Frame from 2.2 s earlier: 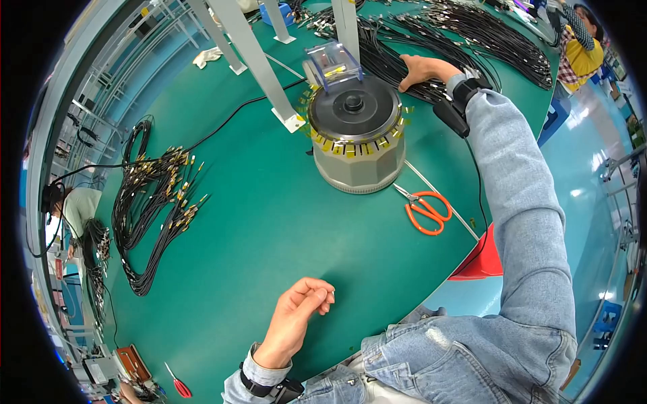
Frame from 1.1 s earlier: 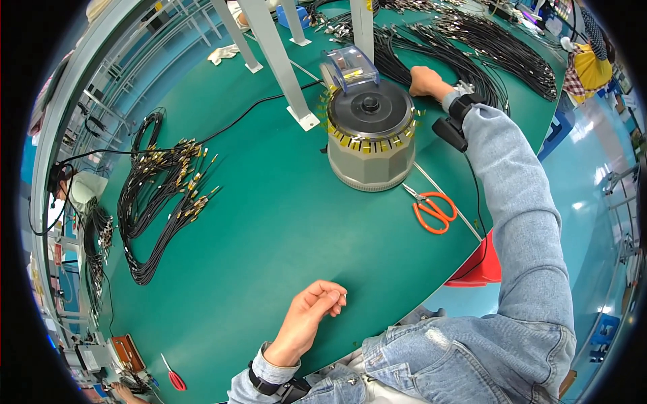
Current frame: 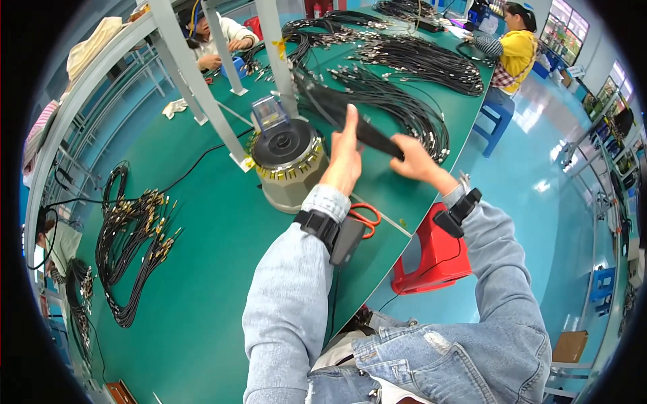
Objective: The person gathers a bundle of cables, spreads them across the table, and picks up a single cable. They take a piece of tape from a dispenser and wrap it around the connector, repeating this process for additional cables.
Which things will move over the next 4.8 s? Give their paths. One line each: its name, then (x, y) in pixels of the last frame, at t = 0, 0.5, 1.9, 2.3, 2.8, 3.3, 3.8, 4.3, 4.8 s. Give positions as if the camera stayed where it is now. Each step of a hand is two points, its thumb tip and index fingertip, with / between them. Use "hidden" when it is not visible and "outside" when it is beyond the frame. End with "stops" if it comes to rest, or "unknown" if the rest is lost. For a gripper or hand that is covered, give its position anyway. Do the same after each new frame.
bundle of black cables with silver connectors: (409, 151) (412, 178) (462, 202) (291, 389) (222, 378) (212, 365) (183, 377) (183, 370) (187, 369)
left hand: (349, 109)/(355, 124) (356, 140)/(356, 146) (436, 124)/(426, 101) (104, 323)/(98, 277) (139, 343)/(138, 339) (133, 330)/(131, 328) (110, 330)/(107, 329) (116, 315)/(110, 310) (131, 318)/(118, 312)
right hand: (394, 158)/(394, 146) (425, 122)/(438, 102) (493, 93)/(489, 86) (402, 180)/(368, 140) (228, 317)/(225, 314) (235, 331)/(244, 335) (236, 328)/(194, 319) (233, 322)/(201, 309) (215, 329)/(198, 313)

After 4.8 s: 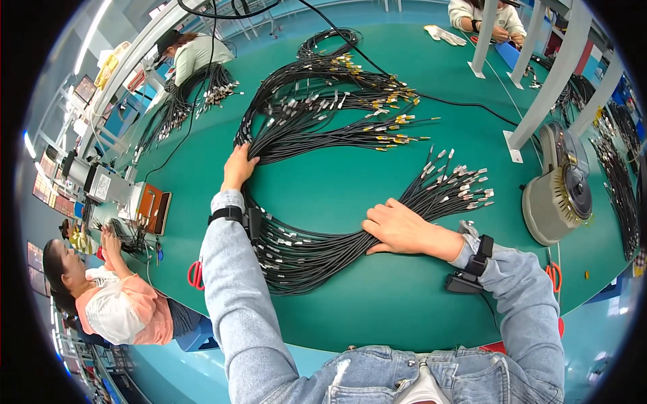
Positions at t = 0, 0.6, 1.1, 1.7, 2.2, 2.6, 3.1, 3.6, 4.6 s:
bundle of black cables with silver connectors: (286, 258) (266, 244) (280, 248) (282, 252) (295, 230) (280, 234) (286, 236) (299, 250) (297, 252)
bundle of black cables with yellow-taped connectors: (303, 86) (303, 86) (303, 86) (303, 86) (303, 86) (303, 86) (303, 86) (303, 86) (308, 100)
left hand: (257, 158)/(248, 142) (337, 265)/(336, 231) (353, 244)/(353, 218) (369, 213)/(358, 187) (270, 162)/(246, 146) (250, 160)/(240, 148) (265, 142)/(263, 129) (318, 186)/(317, 172) (246, 120)/(229, 117)
right hand: (374, 255)/(373, 228) (393, 238)/(392, 212) (414, 208)/(411, 195) (428, 224)/(423, 196) (430, 233)/(427, 200) (427, 236)/(422, 202) (431, 235)/(427, 203) (381, 165)/(380, 152) (342, 136)/(344, 127)

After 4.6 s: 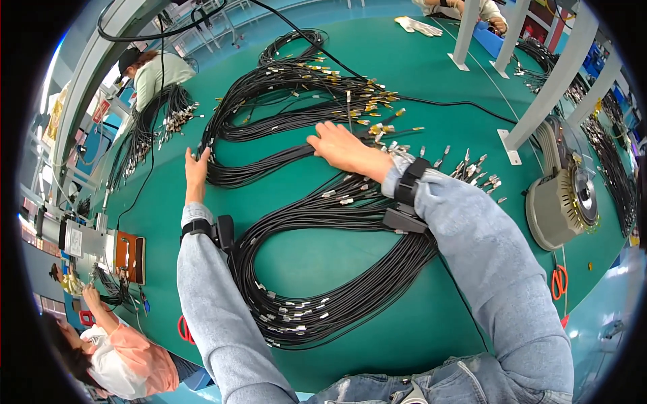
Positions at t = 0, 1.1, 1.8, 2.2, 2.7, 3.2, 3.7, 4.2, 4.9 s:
bundle of black cables with yellow-taped connectors: (271, 119) (279, 104) stops
single black cable with silver connectors: hidden hidden hidden hidden (423, 271) (412, 278) (367, 331) (402, 325) (389, 333)
left hand: (207, 149)/(189, 148) (243, 189)/(236, 163) (343, 283)/(350, 257) (328, 296)/(339, 279) (415, 278)/(419, 263) (416, 295)/(417, 285) (438, 316)/(440, 306) (473, 309)/(473, 301) (475, 304)/(475, 300)
right hand: (316, 156)/(316, 144) (501, 281)/(496, 255) (476, 306)/(471, 287) (509, 311)/(508, 291) (540, 273)/(533, 269) (477, 274)/(468, 268) (486, 272)/(478, 272) (492, 292)/(483, 294) (601, 206)/(595, 209)

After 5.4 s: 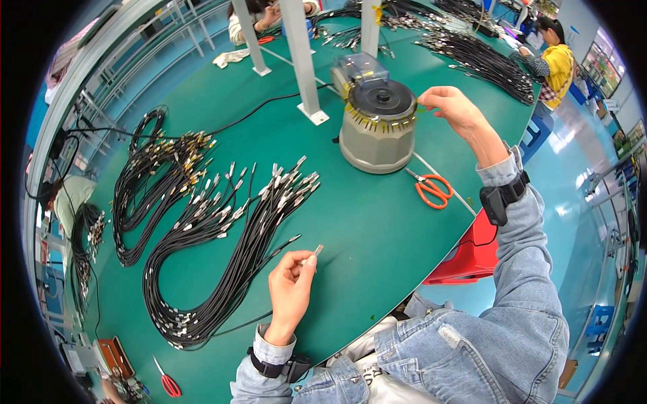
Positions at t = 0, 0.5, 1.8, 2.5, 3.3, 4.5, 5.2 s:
small piece of yellow tape: (418, 104) (319, 250) (305, 255) (301, 260) (306, 257) stops
left hand: (314, 258)/(313, 256) (302, 260)/(309, 255) (301, 263)/(304, 252) (291, 260)/(297, 267) (304, 265)/(290, 251) (305, 264)/(299, 255) (306, 265)/(302, 266)
right hand: (423, 98)/(423, 103) (325, 253)/(326, 252) (308, 259)/(310, 257) (310, 264)/(309, 263) (315, 262)/(310, 253) (318, 261)/(318, 259) unknown

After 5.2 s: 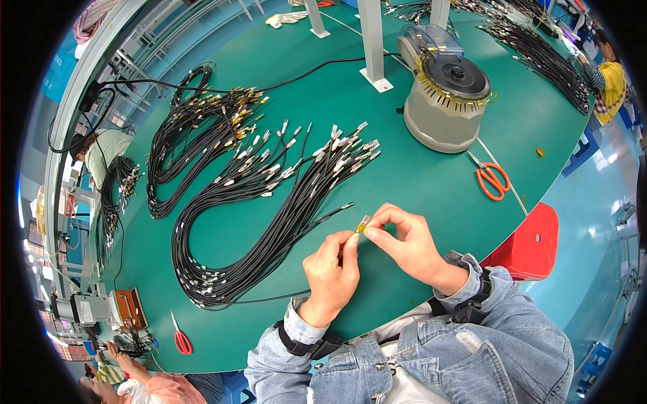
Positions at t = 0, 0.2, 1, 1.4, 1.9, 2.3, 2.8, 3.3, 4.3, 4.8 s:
single black cable with silver connectors: (283, 296) (284, 296) (278, 302) (279, 301) (275, 303) (308, 277) (357, 259) stops
single black cable with silver connectors: (317, 222) (317, 222) (317, 222) (317, 222) (317, 222) (317, 222) (317, 222) (327, 211) (277, 280) (276, 277)
small piece of yellow tape: (361, 228) (361, 228) (358, 230) (361, 230) (356, 231) (401, 255) (401, 254) (401, 254) (401, 254) hidden
small piece of yellow tape: hidden hidden hidden hidden hidden (494, 96) (488, 97) (483, 105) (368, 212) (347, 223)
left hand: (356, 237)/(351, 237) (355, 237)/(352, 238) (349, 231)/(358, 240) (353, 233)/(361, 244) (346, 232)/(358, 250) (387, 253)/(382, 246) (334, 223)/(327, 213) (327, 220)/(322, 209) (342, 224)/(351, 222) (348, 232)/(346, 226)

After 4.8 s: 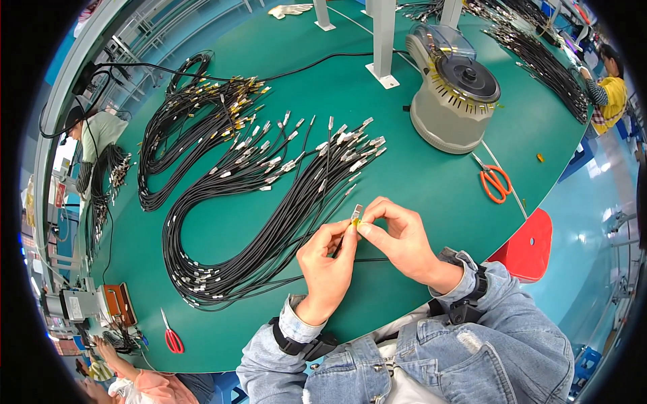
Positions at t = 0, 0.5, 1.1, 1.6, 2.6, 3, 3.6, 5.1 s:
single black cable with silver connectors: (287, 280) (290, 278) (291, 278) (295, 277) (299, 277) (294, 278) (297, 278) (300, 283)
left hand: (354, 230)/(351, 223) (356, 233)/(354, 225) (356, 233)/(353, 226) (359, 233)/(356, 227) (348, 230)/(345, 218) (343, 227)/(340, 220) (349, 228)/(345, 223) (349, 234)/(350, 237)

